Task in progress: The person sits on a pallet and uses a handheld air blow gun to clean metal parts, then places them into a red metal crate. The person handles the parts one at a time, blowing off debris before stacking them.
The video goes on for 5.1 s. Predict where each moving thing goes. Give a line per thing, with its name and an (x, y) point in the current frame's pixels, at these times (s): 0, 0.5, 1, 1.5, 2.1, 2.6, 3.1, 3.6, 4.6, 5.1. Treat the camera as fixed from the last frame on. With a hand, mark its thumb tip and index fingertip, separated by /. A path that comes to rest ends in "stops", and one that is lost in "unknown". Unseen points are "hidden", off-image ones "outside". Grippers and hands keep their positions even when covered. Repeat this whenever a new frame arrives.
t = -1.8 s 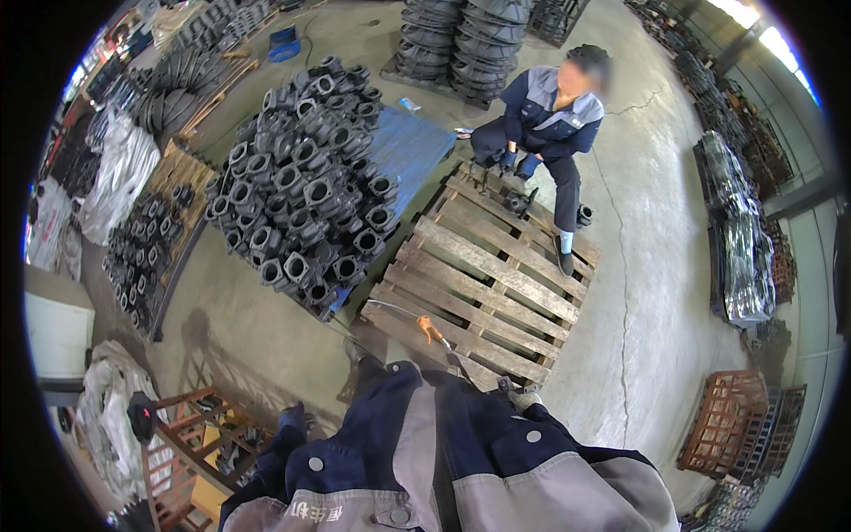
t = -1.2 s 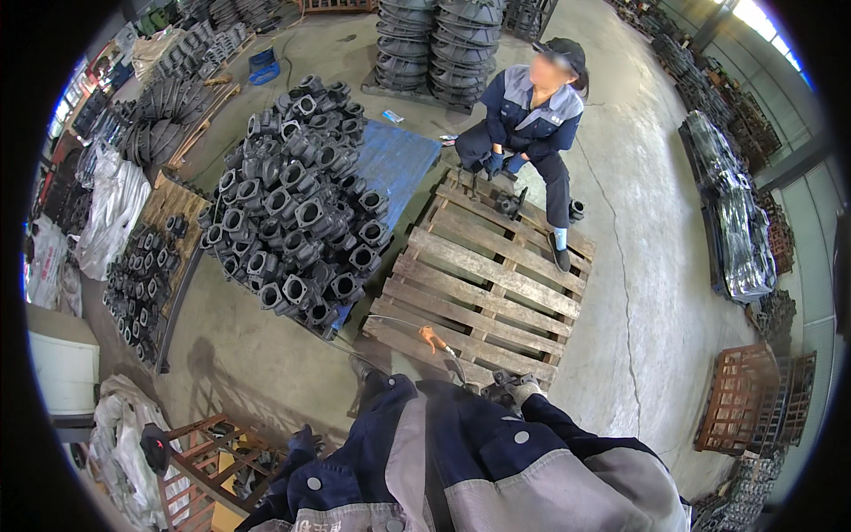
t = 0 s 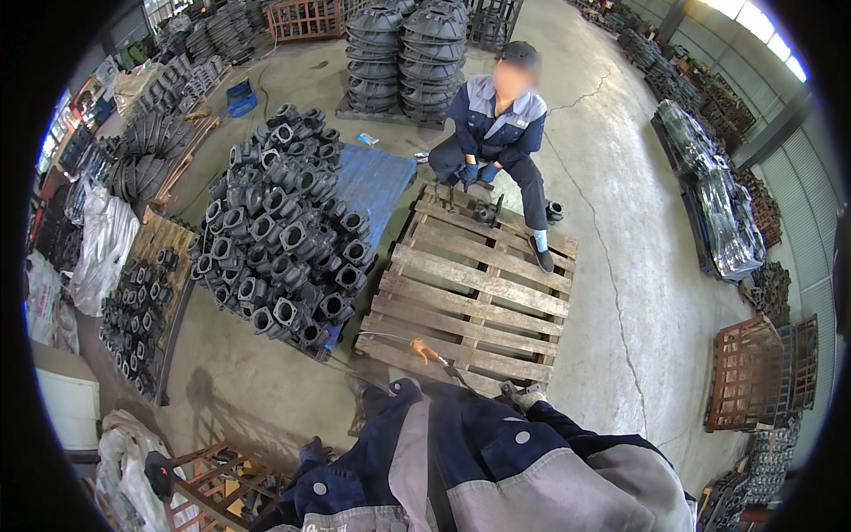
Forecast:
black cap with red star: (160, 475) (160, 475) (160, 475) (160, 475) (160, 475) (160, 475) (160, 475) (160, 475) (160, 475) (181, 478)
gray flanged metal casting: (512, 395) (508, 392) (505, 384) (497, 388) (499, 390) (486, 387) (439, 333) (400, 318) hidden hidden
left hand: (312, 435)/(317, 440) (322, 431)/(318, 434) (314, 450)/(323, 456) (320, 452)/(318, 454) (285, 414)/(288, 419) (316, 477)/(313, 476) (295, 500)/(303, 498) (324, 530)/outside (208, 493)/(221, 489) (200, 474)/(207, 470)
right hand: (505, 392)/(518, 398) (501, 388)/(512, 390) (499, 386)/(506, 385) (497, 386)/(505, 390) (494, 381)/(506, 390) (487, 378)/(495, 379) (439, 317)/(443, 316) (398, 317)/(401, 307) (251, 274)/(258, 270) (195, 284)/(201, 279)

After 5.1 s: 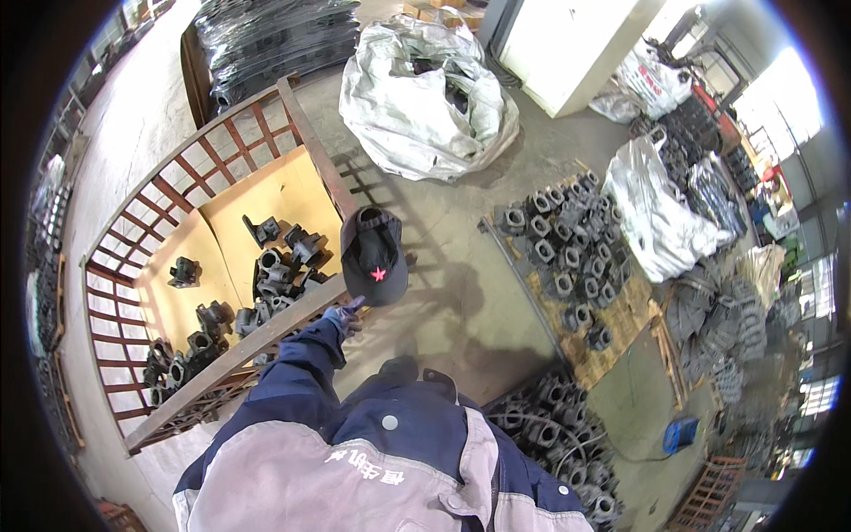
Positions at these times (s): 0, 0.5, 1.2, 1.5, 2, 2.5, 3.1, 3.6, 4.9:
black cap with red star: (374, 255) (387, 216) (411, 143) (415, 88) (413, 78) (413, 78) (413, 78) hidden hidden
gray flanged metal casting: hidden hidden (570, 246) (546, 199) (498, 124) (450, 63) (272, 76) (262, 151) (291, 168)
left hand: (359, 304)/(360, 311) (372, 237)/(377, 245) (418, 115)/(427, 129) (420, 61)/(428, 73) (363, 107)/(374, 121) (343, 243)/(353, 245) (315, 327)/(327, 358) (329, 198)/(328, 209) (336, 195)/(350, 203)
right hand: (532, 447)/(532, 450) (553, 341)/(554, 344) (568, 257)/(568, 256) (549, 220)/(551, 222) (533, 169)/(538, 171) (450, 61)/(450, 65) (267, 72)/(268, 79) (274, 163)/(274, 166) (309, 181)/(310, 177)

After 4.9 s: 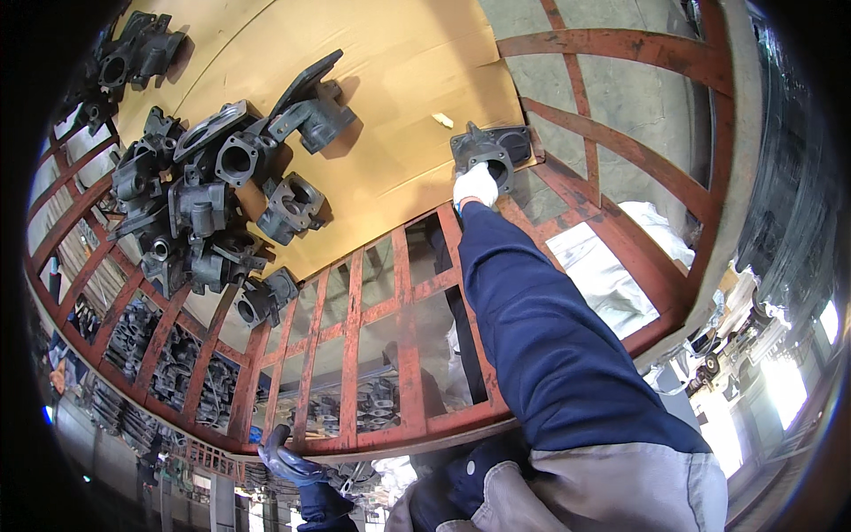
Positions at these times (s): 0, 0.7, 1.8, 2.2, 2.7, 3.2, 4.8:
gray flanged metal casting: (491, 153) (467, 171) stops
gray flanged metal casting: (293, 207) (293, 207) (281, 216) (296, 201) (317, 214) (408, 192) (383, 215)
left hand: (282, 448)/(287, 435) (293, 430)/(293, 421) (130, 379)/(125, 375) (137, 385)/(130, 379) (137, 393)/(132, 381) (139, 399)/(133, 390) (139, 372)/(130, 373)
right hand: (463, 171)/(476, 170) (439, 148)/(454, 147) (279, 225)/(287, 218) (297, 200)/(326, 177) (340, 212)/(348, 201) (431, 191)/(437, 186) (364, 127)/(370, 136)

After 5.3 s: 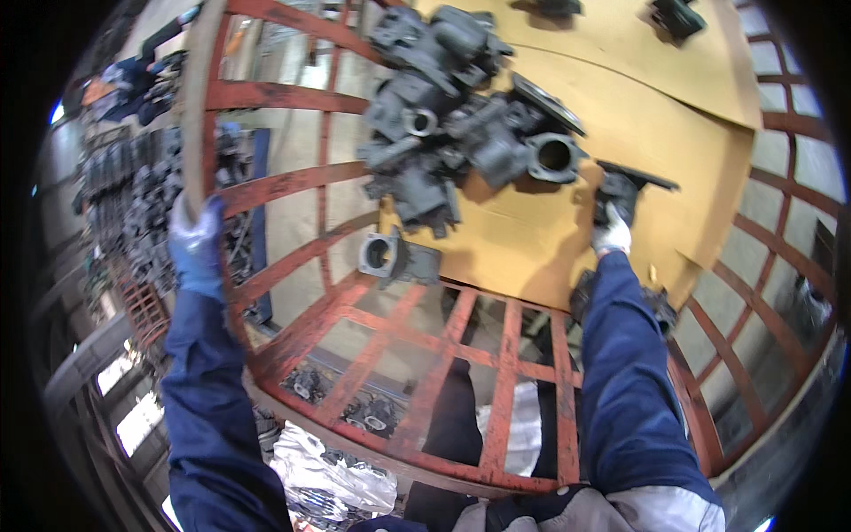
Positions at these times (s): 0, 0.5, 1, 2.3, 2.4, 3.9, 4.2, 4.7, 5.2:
gray flanged metal casting: (622, 193) (577, 230) (580, 225) hidden hidden (526, 281) stops
gray flanged metal casting: (419, 189) (419, 189) (419, 189) (412, 192) (413, 194) (459, 261) (447, 272) (439, 270) (434, 279)
left hand: (213, 196)/(200, 186) (213, 189)/(204, 179) (207, 186)/(202, 177) (242, 187)/(222, 180) (242, 188)/(222, 181) (235, 180)/(222, 171) (228, 181)/(213, 171) (219, 180)/(214, 170) (221, 178)/(215, 166)
right hand: (611, 204)/(607, 199) (572, 239)/(579, 238) (584, 232)/(583, 240) (407, 215)/(412, 203) (412, 211)/(415, 206) (444, 315)/(450, 308) (482, 279)/(491, 263) (437, 294)/(436, 287) (438, 266)/(440, 261)

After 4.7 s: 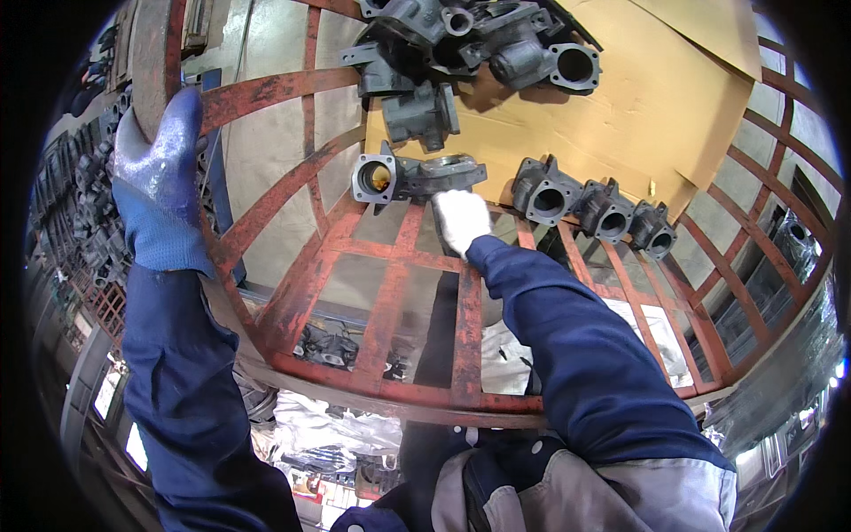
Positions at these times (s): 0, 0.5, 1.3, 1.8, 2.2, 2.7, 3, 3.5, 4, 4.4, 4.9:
gray flanged metal casting: (449, 186) (451, 195) (511, 140) (485, 162) (463, 164) (463, 164) (463, 164) (480, 167) (469, 187) stops
gray flanged metal casting: (384, 178) (384, 178) (384, 178) (384, 178) (393, 178) (403, 177) (387, 175) stops
left hand: (186, 89)/(174, 87) (188, 88)/(175, 82) (169, 98)/(165, 90) (187, 80)/(178, 69) (177, 71)/(169, 55) (188, 55)/(169, 41) (196, 69)/(181, 55) (179, 106)/(169, 82) (168, 99)/(154, 94) (180, 93)/(172, 89) (206, 97)/(171, 98)
right hand: (448, 213)/(444, 205) (450, 181)/(450, 175) (505, 146)/(522, 142) (488, 171)/(491, 174) (394, 181)/(417, 185) (397, 183)/(405, 181) (404, 196)/(416, 185) (484, 176)/(488, 178) (464, 195)/(471, 199) (515, 164)/(517, 166) (525, 134)/(528, 126)

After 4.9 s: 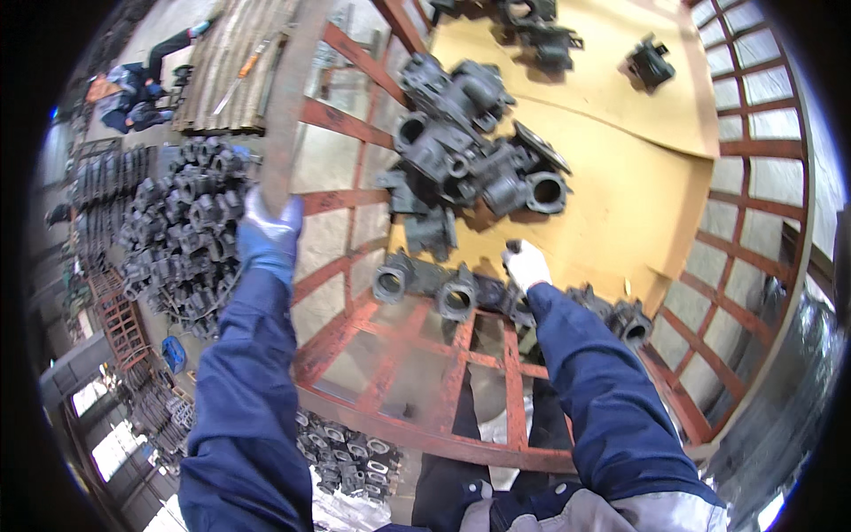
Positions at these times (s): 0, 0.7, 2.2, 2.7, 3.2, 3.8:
gray flanged metal casting: (437, 150) (450, 134) (657, 276) (667, 288) (660, 286) (648, 292)
left hand: (294, 196)/(267, 185) (314, 204)/(287, 188) (221, 188)/(214, 183) (203, 188)/(192, 183) (177, 189)/(175, 184) (225, 194)/(216, 188)
right hand: (507, 250)/(511, 243) (433, 144)/(442, 132) (650, 287)/(655, 281) (661, 311)/(666, 299) (651, 296)/(659, 300) (648, 297)/(649, 302)

